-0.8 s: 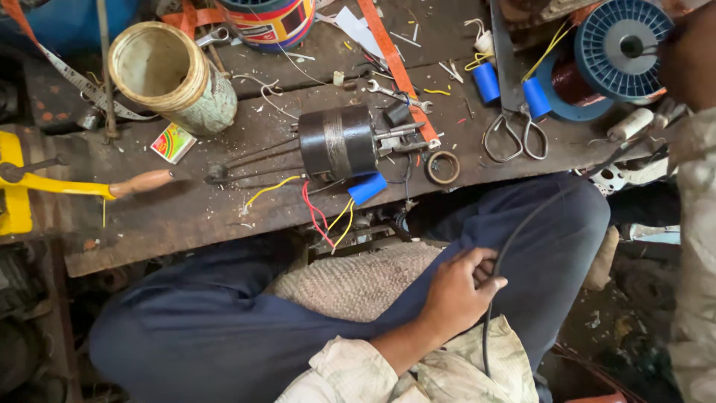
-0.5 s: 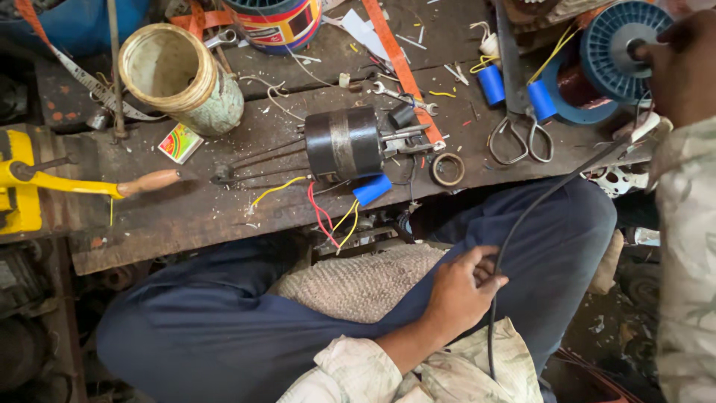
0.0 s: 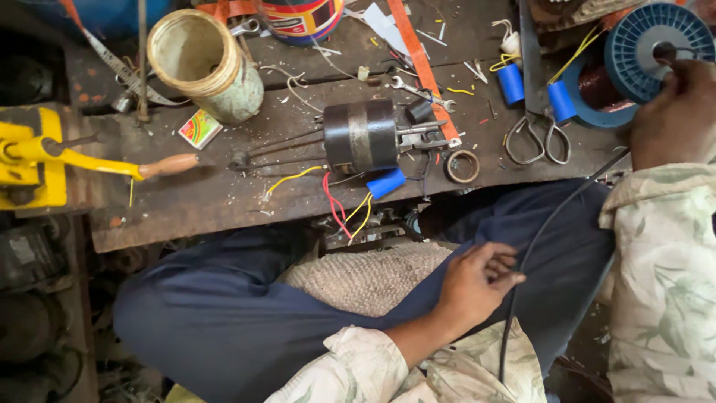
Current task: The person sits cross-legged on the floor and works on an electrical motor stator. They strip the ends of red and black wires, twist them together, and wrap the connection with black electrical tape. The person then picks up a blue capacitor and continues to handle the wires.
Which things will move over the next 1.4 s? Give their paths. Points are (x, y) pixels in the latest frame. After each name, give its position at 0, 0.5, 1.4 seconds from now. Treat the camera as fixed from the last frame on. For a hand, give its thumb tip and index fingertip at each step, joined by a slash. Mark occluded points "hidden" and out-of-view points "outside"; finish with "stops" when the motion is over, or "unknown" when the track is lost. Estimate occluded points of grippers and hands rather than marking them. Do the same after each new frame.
black power cable: (535, 240) (517, 232) (514, 204)
left hand: (523, 280)/(513, 256) (508, 288)/(495, 263) (359, 235)/(359, 197)
right hand: (674, 91)/(674, 77) (642, 136)/(648, 124) (374, 226)/(367, 212)

